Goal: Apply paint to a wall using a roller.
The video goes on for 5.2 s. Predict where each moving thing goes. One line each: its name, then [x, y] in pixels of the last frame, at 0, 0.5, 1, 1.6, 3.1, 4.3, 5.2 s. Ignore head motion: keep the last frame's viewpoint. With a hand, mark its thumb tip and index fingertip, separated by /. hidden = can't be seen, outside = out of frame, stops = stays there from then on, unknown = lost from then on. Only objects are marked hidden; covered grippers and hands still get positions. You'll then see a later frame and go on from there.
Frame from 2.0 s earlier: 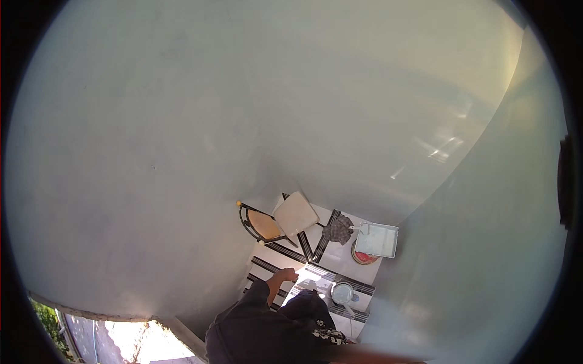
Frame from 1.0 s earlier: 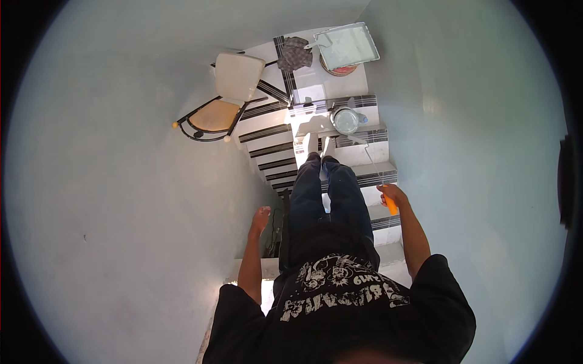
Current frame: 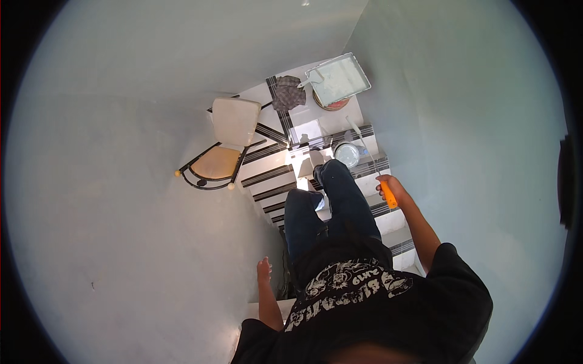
long paint roller with orange handle: [373, 160] [340, 99] [322, 83] [318, 87] [327, 99] [187, 85] [87, 89]
left hand: [267, 256]/[267, 259] [273, 245]/[272, 250] [265, 255]/[262, 261] [275, 271]/[274, 278] [270, 252]/[268, 259] [113, 254]/[103, 270] [108, 241]/[107, 277]
right hand: [380, 179]/[378, 181] [331, 106]/[332, 108] [309, 81]/[312, 88] [305, 87]/[310, 94] [316, 108]/[318, 109] [235, 102]/[236, 98] [128, 84]/[130, 81]

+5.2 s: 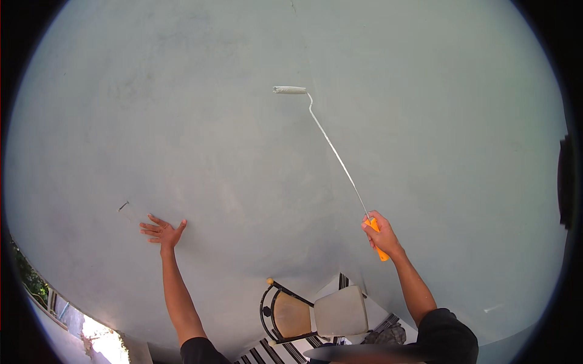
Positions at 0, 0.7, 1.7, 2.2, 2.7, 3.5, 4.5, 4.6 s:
long paint roller with orange handle: [344, 168] [336, 119] [319, 23] outside [309, 36] [336, 157] [314, 113] [309, 108]
left hand: [185, 221]/[146, 217] [186, 221]/[148, 216] [184, 223]/[146, 219] [186, 222]/[147, 219] [187, 221]/[148, 217] [189, 217]/[153, 214] [169, 224]/[167, 228] [168, 226]/[166, 230]
right hand: [364, 226]/[366, 225] [353, 172]/[354, 171] [326, 43]/[326, 42] outside [321, 68]/[326, 69] [359, 204]/[365, 200] [341, 156]/[336, 154] [335, 148]/[328, 147]

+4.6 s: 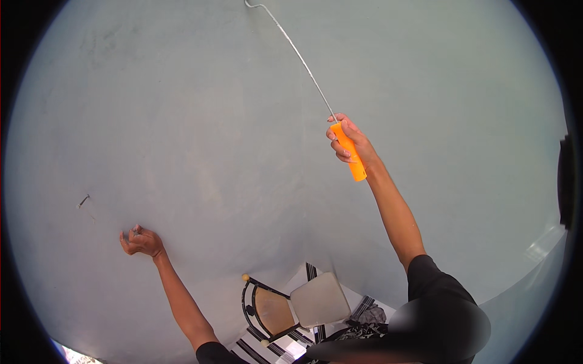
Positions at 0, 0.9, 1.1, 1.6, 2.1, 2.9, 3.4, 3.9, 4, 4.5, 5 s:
long paint roller with orange handle: [315, 82] [328, 105] [323, 103] [313, 74] [303, 69] [300, 71] [300, 42] outside outside outside outside
left hand: [133, 225]/[132, 231] [130, 224]/[127, 232] [130, 224]/[127, 231] [130, 221]/[127, 229] [134, 215]/[130, 217] [179, 170]/[137, 168] [182, 174]/[137, 168] [183, 177]/[138, 168] stops
right hand: [341, 123]/[330, 123] [332, 103]/[327, 105] [321, 119]/[330, 110] [324, 119]/[325, 116] [328, 117]/[329, 112] [324, 129]/[324, 121] [308, 73]/[312, 76] outside outside [314, 3]/[322, 13] outside/[325, 4]

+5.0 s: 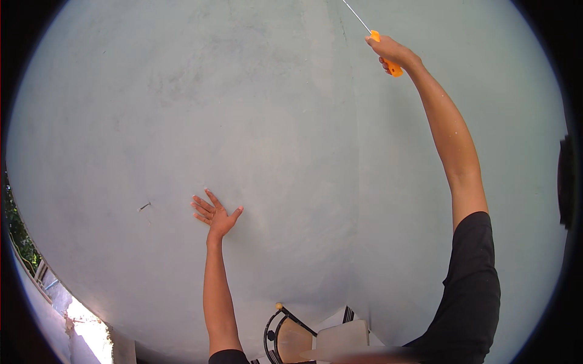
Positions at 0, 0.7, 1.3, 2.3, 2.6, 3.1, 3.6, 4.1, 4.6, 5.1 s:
long paint roller with orange handle: [366, 27] [365, 91] [370, 38] [364, 77] [364, 93] [365, 91] [366, 133] [363, 158] [368, 157] [366, 139]
right hand: [368, 37]/[378, 49] [380, 139]/[385, 140] [370, 50]/[381, 62] [382, 119]/[387, 126] [380, 147]/[386, 151] [380, 145]/[385, 150] [378, 191]/[384, 192] [377, 221]/[383, 220] [383, 216]/[388, 216] [381, 199]/[386, 199]

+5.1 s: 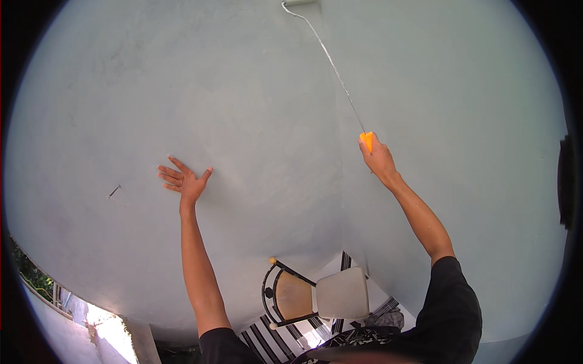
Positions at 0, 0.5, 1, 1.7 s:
long paint roller with orange handle: [339, 76] [335, 159] [343, 213] [341, 130]
right hand: [362, 142]/[368, 141] [353, 219]/[360, 215] [361, 262]/[369, 253] [361, 186]/[367, 180]

